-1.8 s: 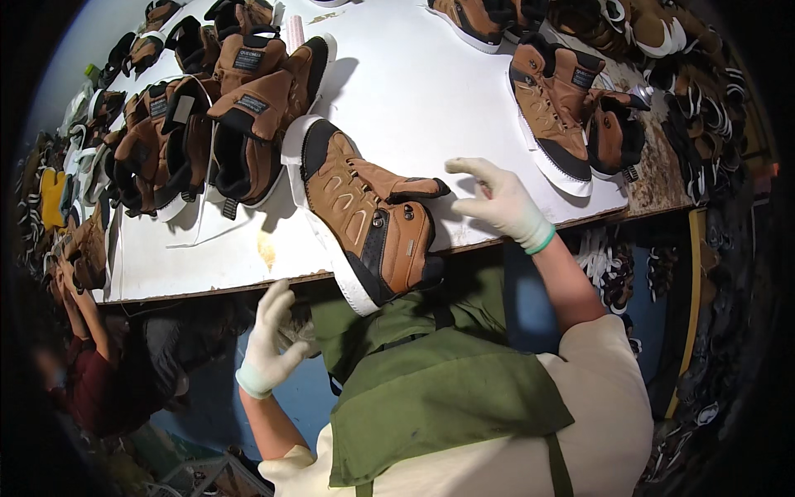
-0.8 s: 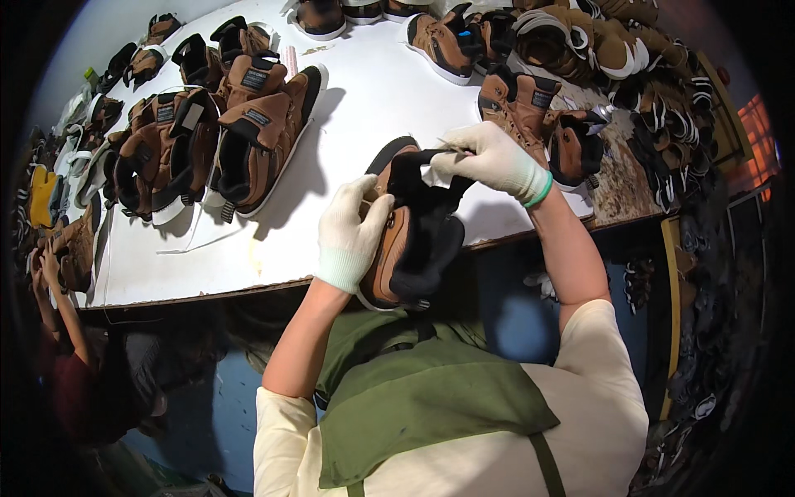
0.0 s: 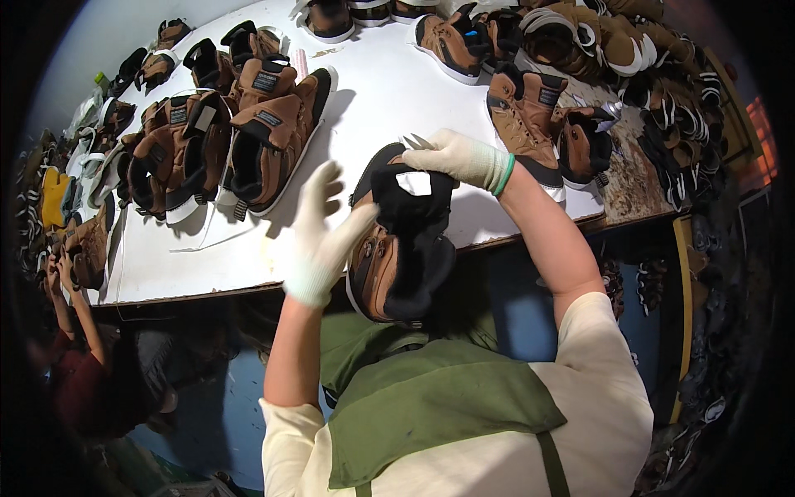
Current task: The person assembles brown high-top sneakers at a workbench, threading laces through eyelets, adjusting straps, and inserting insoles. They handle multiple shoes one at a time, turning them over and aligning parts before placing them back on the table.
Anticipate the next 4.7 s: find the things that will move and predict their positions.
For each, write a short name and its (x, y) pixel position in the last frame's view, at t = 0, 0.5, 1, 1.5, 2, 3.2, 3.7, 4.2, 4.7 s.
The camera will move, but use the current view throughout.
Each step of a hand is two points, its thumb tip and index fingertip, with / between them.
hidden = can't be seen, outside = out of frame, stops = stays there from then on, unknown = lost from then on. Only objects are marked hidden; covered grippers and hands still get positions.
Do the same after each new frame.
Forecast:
brown high-top sneaker: (400, 236) (403, 241) (401, 246) (386, 239) (375, 247) (406, 172) (398, 172) (388, 187) (365, 169)
small metal thread snips: (419, 144) (420, 143) hidden hidden hidden hidden hidden hidden (438, 180)
left hand: (371, 208)/(331, 165) (392, 201)/(399, 176) (394, 211)/(397, 164) (393, 198)/(377, 173) (356, 216)/(354, 198) (410, 246)/(404, 227) (399, 245)/(387, 225) (400, 248)/(388, 226) (355, 209)/(354, 183)
right hand: (403, 158)/(424, 176) (404, 156)/(401, 174) (406, 150)/(405, 158) (401, 126)/(397, 136) (411, 203)/(399, 172) (443, 100)/(441, 116) (409, 106)/(409, 110) (421, 109)/(420, 85) (419, 189)/(394, 162)

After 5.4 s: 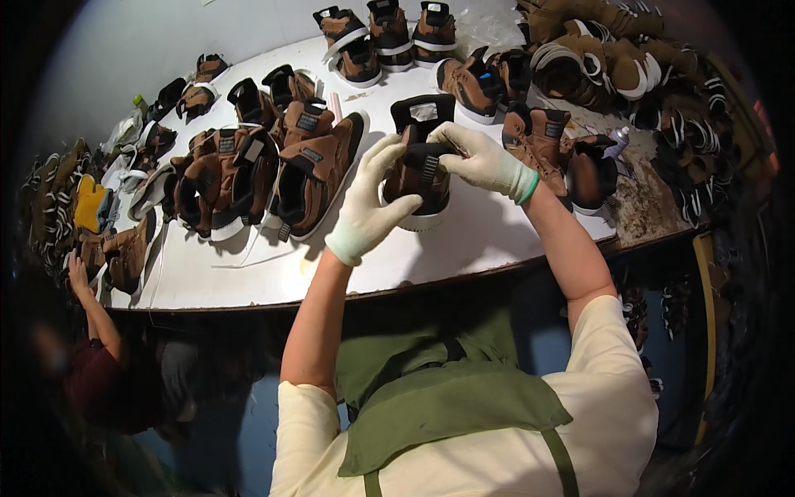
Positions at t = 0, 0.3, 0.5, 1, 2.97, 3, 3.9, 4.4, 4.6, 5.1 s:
brown high-top sneaker: (419, 168) (420, 177) (418, 177) (420, 175) (423, 159) (423, 160) (435, 155) (437, 157) (438, 159) (441, 164)
small metal thread snips: hidden hidden hidden hidden (455, 131) (455, 130) (460, 118) (465, 120) (465, 122) (477, 135)
left hand: (413, 199)/(406, 148) (423, 184)/(420, 170) (418, 181)/(409, 173) (419, 166)/(414, 160) (395, 202)/(389, 195) (394, 205)/(394, 203) (404, 186)/(423, 171) (404, 191)/(425, 175) (402, 194)/(426, 176) (402, 196)/(391, 176)
right hand: (440, 164)/(428, 148) (433, 175)/(421, 163) (431, 174)/(419, 163) (422, 186)/(418, 162) (427, 149)/(427, 145) (427, 148)/(428, 144) (445, 143)/(439, 144) (445, 143)/(442, 144) (446, 143)/(441, 143) (454, 156)/(448, 154)

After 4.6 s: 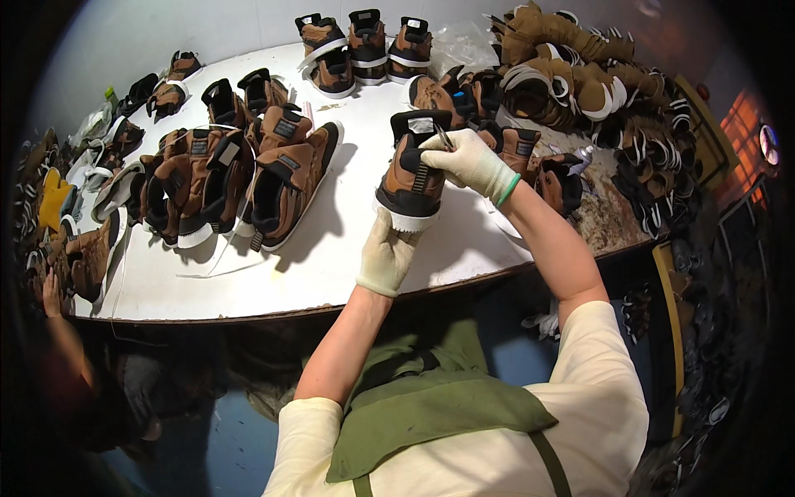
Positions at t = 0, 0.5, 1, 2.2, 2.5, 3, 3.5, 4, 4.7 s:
brown high-top sneaker: (414, 173) (418, 178) (404, 195) (385, 194) (383, 181) (390, 180) (388, 175) (389, 172) (380, 185)
small metal thread snips: (443, 138) (454, 151) (441, 170) hidden hidden (435, 225) (436, 220) (436, 217) (435, 236)
left hand: (377, 206)/(399, 189) (379, 208)/(367, 188) (406, 204)/(398, 189) (393, 210)/(382, 202) (393, 190)/(385, 182) (390, 172)/(387, 175) (381, 161)/(380, 165) (380, 160)/(379, 162) (357, 186)/(360, 185)
right hand: (423, 158)/(418, 158) (432, 170)/(425, 169) (419, 190)/(409, 181) (473, 178)/(458, 176) (421, 233)/(412, 239) (417, 215)/(417, 230) (419, 207)/(416, 224) (419, 206)/(415, 224) (413, 229)/(417, 246)

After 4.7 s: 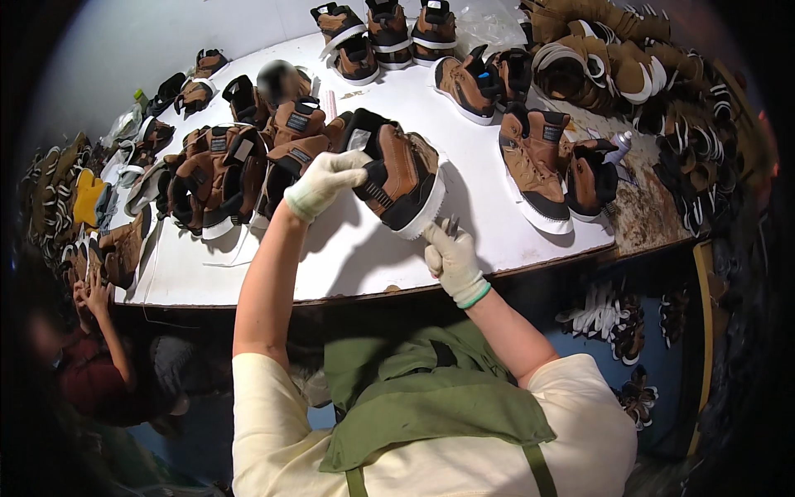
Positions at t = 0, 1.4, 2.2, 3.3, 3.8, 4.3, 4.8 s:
brown high-top sneaker: (395, 174) (383, 207) (381, 212) (372, 208) (377, 207) (392, 201) (392, 200)
small metal thread snips: (451, 229) hidden hidden hidden (390, 189) (400, 218) (399, 219)
left hand: (366, 178)/(372, 175) (340, 256)/(350, 248) (350, 277)/(357, 262) (314, 345)/(309, 333) (354, 202)/(365, 197) (373, 221)/(375, 211) (376, 229)/(379, 216)
right hand: (427, 221)/(432, 239) (553, 303)/(546, 294) (494, 225)/(493, 224) (440, 193)/(425, 188) (395, 201)/(388, 185) (408, 225)/(401, 200) (403, 230)/(400, 203)

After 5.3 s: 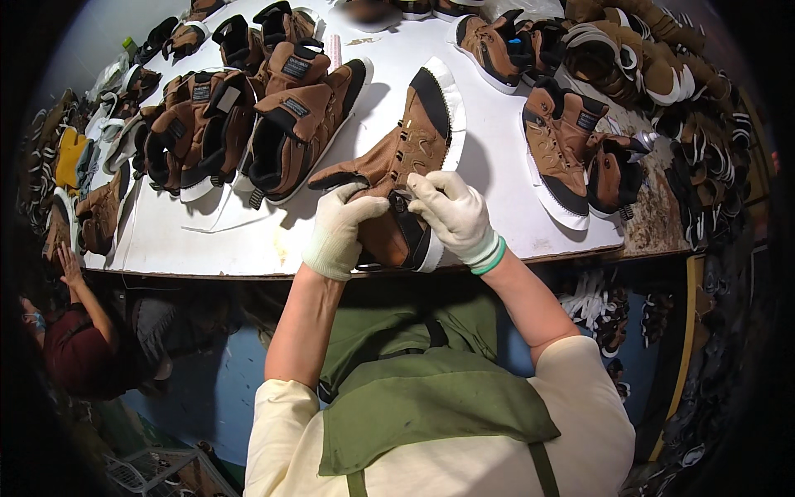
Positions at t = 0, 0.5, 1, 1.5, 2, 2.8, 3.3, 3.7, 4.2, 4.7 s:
brown high-top sneaker: (404, 171) (403, 172) (399, 173) (397, 171) (399, 171) (401, 172) (394, 173) (387, 176) stops
small metal thread snips: (405, 193) (404, 190) (401, 188) (395, 188) (396, 187) (398, 187) (425, 174) (407, 173) (410, 150) (392, 173)
left hand: (381, 202)/(386, 187) (381, 199)/(387, 185) (374, 196)/(379, 185) (373, 194)/(378, 185) (375, 195)/(381, 183) (376, 194)/(382, 183) (365, 187)/(369, 177) (359, 185)/(344, 173) (362, 175)/(352, 169) (365, 169)/(359, 171)
right hand: (414, 206)/(410, 178) (418, 201)/(409, 176) (411, 201)/(408, 171) (400, 203)/(399, 171) (403, 202)/(402, 171) (404, 200)/(402, 176) (428, 183)/(428, 160) (407, 185)/(411, 161) (419, 161)/(417, 146) (399, 183)/(408, 165)

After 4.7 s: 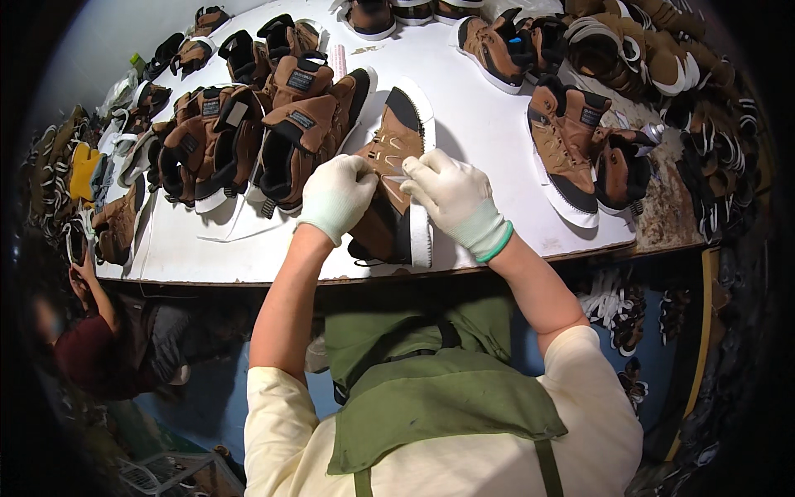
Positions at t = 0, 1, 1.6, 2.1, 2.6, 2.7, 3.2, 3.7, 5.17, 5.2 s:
small metal thread snips: (397, 179) (391, 178) (383, 177) (376, 176) stops
right hand: (405, 188)/(413, 171) (400, 185)/(407, 172) (392, 186)/(402, 173) (393, 181)/(395, 179) stops

